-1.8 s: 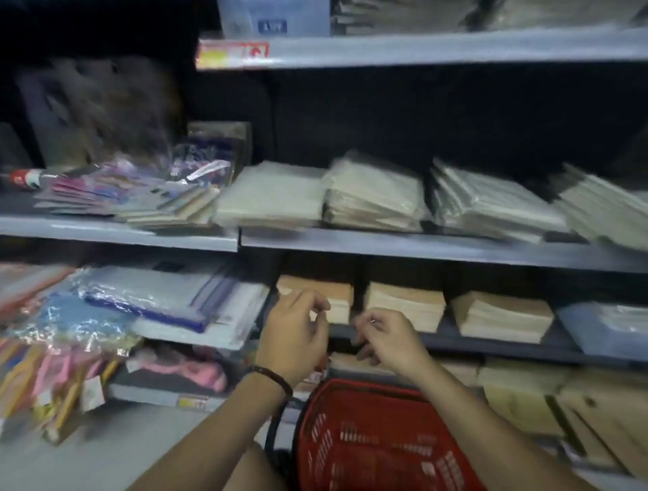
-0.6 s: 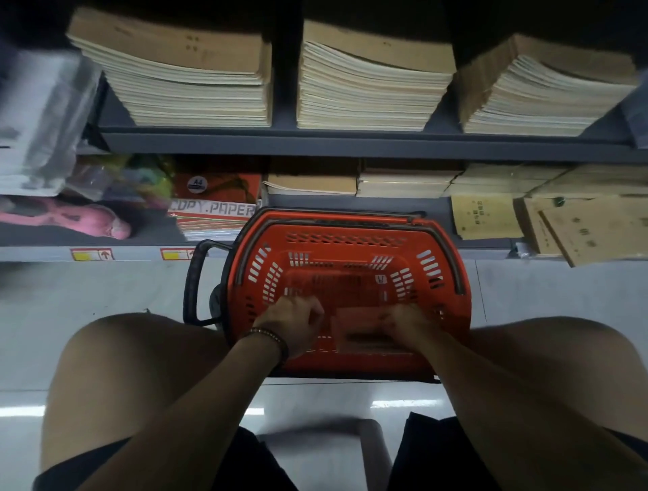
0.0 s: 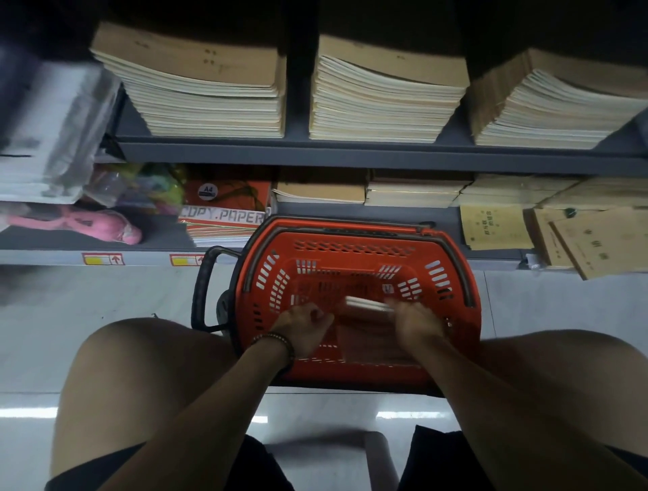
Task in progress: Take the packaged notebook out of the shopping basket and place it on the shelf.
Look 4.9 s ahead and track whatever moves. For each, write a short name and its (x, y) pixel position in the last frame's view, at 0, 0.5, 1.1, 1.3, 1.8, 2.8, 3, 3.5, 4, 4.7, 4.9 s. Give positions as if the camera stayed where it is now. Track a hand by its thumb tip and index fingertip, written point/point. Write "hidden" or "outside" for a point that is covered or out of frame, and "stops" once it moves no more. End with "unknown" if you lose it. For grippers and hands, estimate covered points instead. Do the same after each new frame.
wrapped white spiral notebook with elastic cord: (371, 329) (342, 304) (397, 291) (366, 295) (301, 294) hidden hidden hidden hidden hidden hidden
wrapped white notebook with small black loop: (367, 332) (310, 295) (301, 303) (326, 308) (184, 273) hidden hidden hidden hidden hidden hidden
left hand: (331, 313)/(327, 316) (313, 295)/(320, 286) (278, 291)/(279, 279) (283, 290)/(296, 285) (221, 288)/(209, 250) unknown
right hand: (397, 314)/(387, 295) (379, 332)/(363, 289) (450, 278)/(438, 275) (388, 332)/(381, 298) (388, 310)/(375, 285) unknown

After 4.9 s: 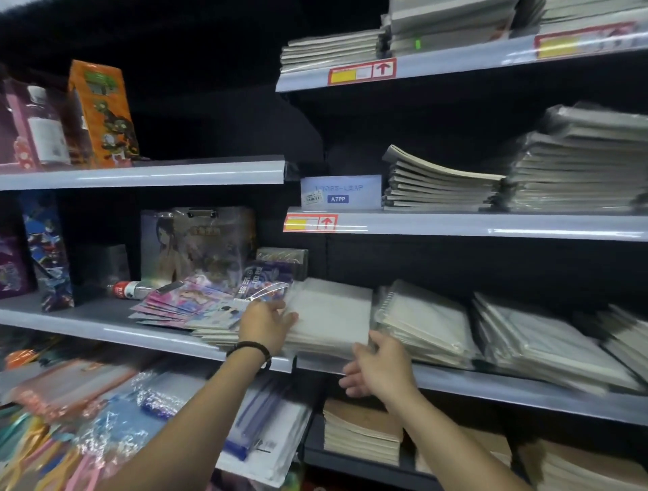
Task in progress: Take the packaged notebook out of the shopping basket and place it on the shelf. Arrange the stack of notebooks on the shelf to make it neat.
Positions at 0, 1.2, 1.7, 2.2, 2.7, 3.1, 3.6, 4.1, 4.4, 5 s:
wrapped white spiral notebook: hidden outside outside outside outside outside outside outside outside (359, 417)
wrapped white notebook with black cord: hidden hidden hidden hidden hidden outside outside outside outside (274, 450)
left hand: (293, 314)/(284, 309) outside outside outside outside outside outside outside outside/(380, 490) (271, 425)/(265, 402)
right hand: (355, 345)/(367, 324) outside outside outside outside outside outside outside outside (439, 444)/(421, 435)

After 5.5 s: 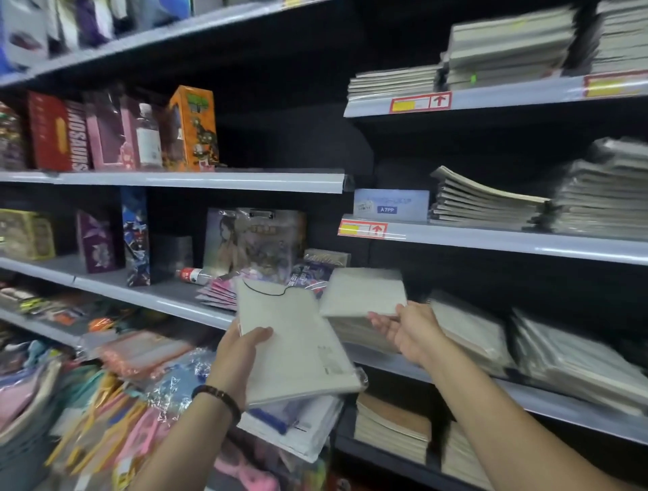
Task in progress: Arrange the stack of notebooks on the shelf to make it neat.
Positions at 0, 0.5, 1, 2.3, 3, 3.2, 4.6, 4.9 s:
wrapped white notebook with black cord: (294, 342) (289, 328) (359, 308) (368, 300) (369, 300) (372, 299) hidden hidden
tall stack of wrapped white notebooks: (362, 332) (362, 332) (362, 332) (362, 332) (367, 317) (370, 313) (367, 308) (366, 308)
left hand: (270, 334)/(269, 319) (265, 310)/(265, 294) (346, 346)/(350, 346) (347, 323)/(334, 291) (346, 326)/(341, 302) (349, 323)/(343, 302) (346, 328)/(345, 294) (344, 330)/(341, 296)
right hand: (399, 310)/(390, 306) (357, 311)/(360, 299) (374, 336)/(373, 342) (393, 330)/(399, 318) (398, 332)/(403, 318) (397, 332)/(407, 319) (397, 337)/(397, 326) (397, 335)/(395, 321)

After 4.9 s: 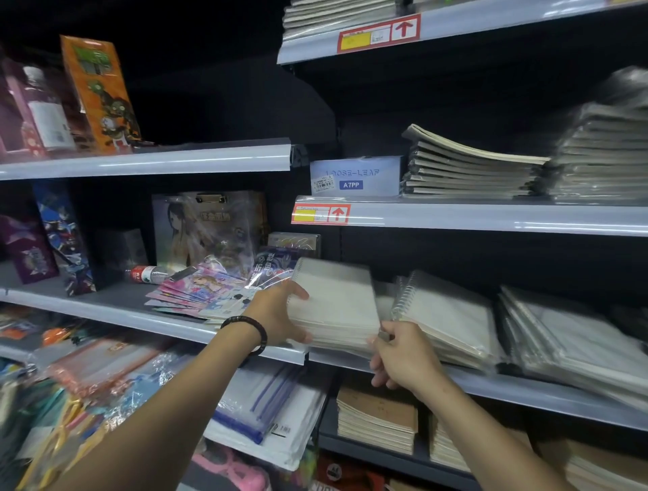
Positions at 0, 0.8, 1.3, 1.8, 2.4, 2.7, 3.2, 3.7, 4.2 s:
left hand: (310, 337)/(305, 296) (316, 331)/(319, 292) (327, 291)/(306, 289) (323, 293)/(304, 286) (308, 297)/(302, 300) (308, 300)/(302, 304) (310, 300)/(309, 298) (306, 299)/(307, 301) (316, 292)/(312, 292)
right hand: (372, 338)/(369, 320) (375, 350)/(373, 333) (378, 334)/(377, 338) (377, 312)/(367, 336) (387, 295)/(394, 327) (383, 289)/(378, 337) (380, 294)/(376, 329) (374, 291)/(381, 332) (374, 305)/(377, 327)

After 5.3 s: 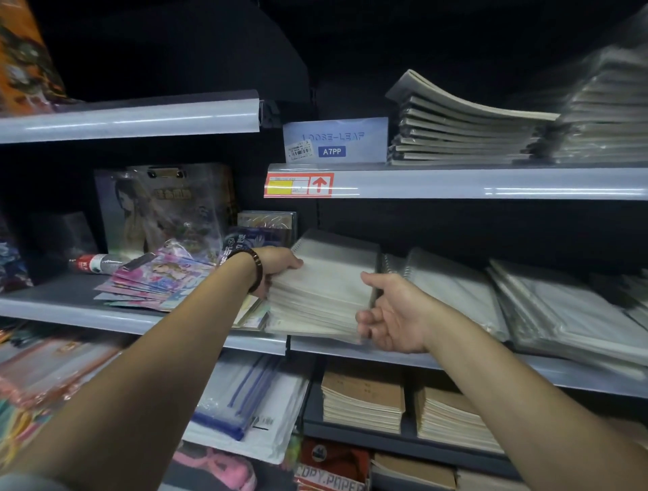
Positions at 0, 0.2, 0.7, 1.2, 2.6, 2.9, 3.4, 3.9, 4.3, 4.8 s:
left hand: (303, 267)/(302, 279) (306, 267)/(295, 270) (296, 246)/(285, 251) (291, 273)/(286, 288) (303, 266)/(304, 276) (307, 269)/(307, 278) (315, 269)/(310, 285) (307, 250)/(305, 270) (300, 258)/(293, 280) (300, 280)/(294, 283)
right hand: (360, 278)/(361, 309) (350, 278)/(355, 299) (363, 291)/(370, 288) (361, 293)/(356, 314) (350, 301)/(344, 332) (342, 301)/(346, 311) (362, 288)/(358, 321) (359, 267)/(357, 289) (348, 270)/(350, 299) (349, 260)/(373, 281)

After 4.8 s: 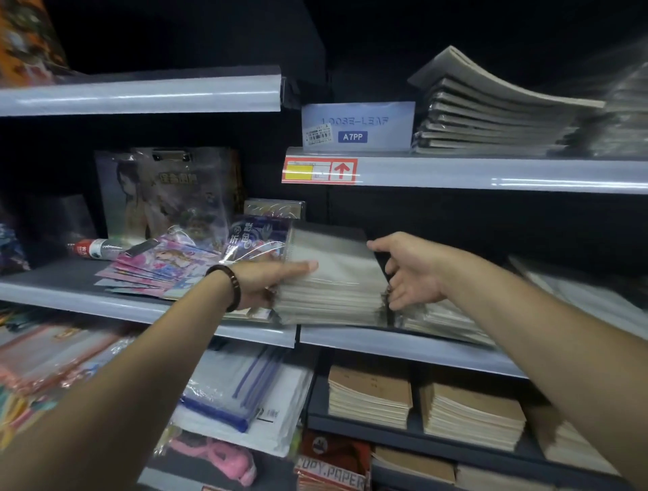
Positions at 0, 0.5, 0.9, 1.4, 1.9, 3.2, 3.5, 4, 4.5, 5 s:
tall stack of wrapped white notebooks: (330, 277) (331, 275) (340, 272) (352, 267) stops
stack of small wrapped spiral notebooks: (443, 318) (443, 318) (443, 318) (443, 318) (480, 293) (469, 293) (459, 292) (449, 292) (451, 293) (458, 288)
left hand: (316, 271)/(306, 274) (325, 264)/(318, 274) (321, 254)/(319, 266) (325, 234)/(320, 227) (479, 331)/(472, 267) (436, 314)/(443, 283) (445, 304)/(430, 267) (439, 280)/(411, 273) (432, 279)/(398, 265) (437, 270)/(415, 265)
right hand: (367, 252)/(389, 275) (348, 260)/(374, 283) (353, 259)/(376, 279) (424, 230)/(419, 239) (507, 339)/(515, 306) (539, 338)/(530, 305) (506, 355)/(523, 317) (508, 329)/(501, 310) (510, 346)/(511, 314) (502, 343)/(491, 305)

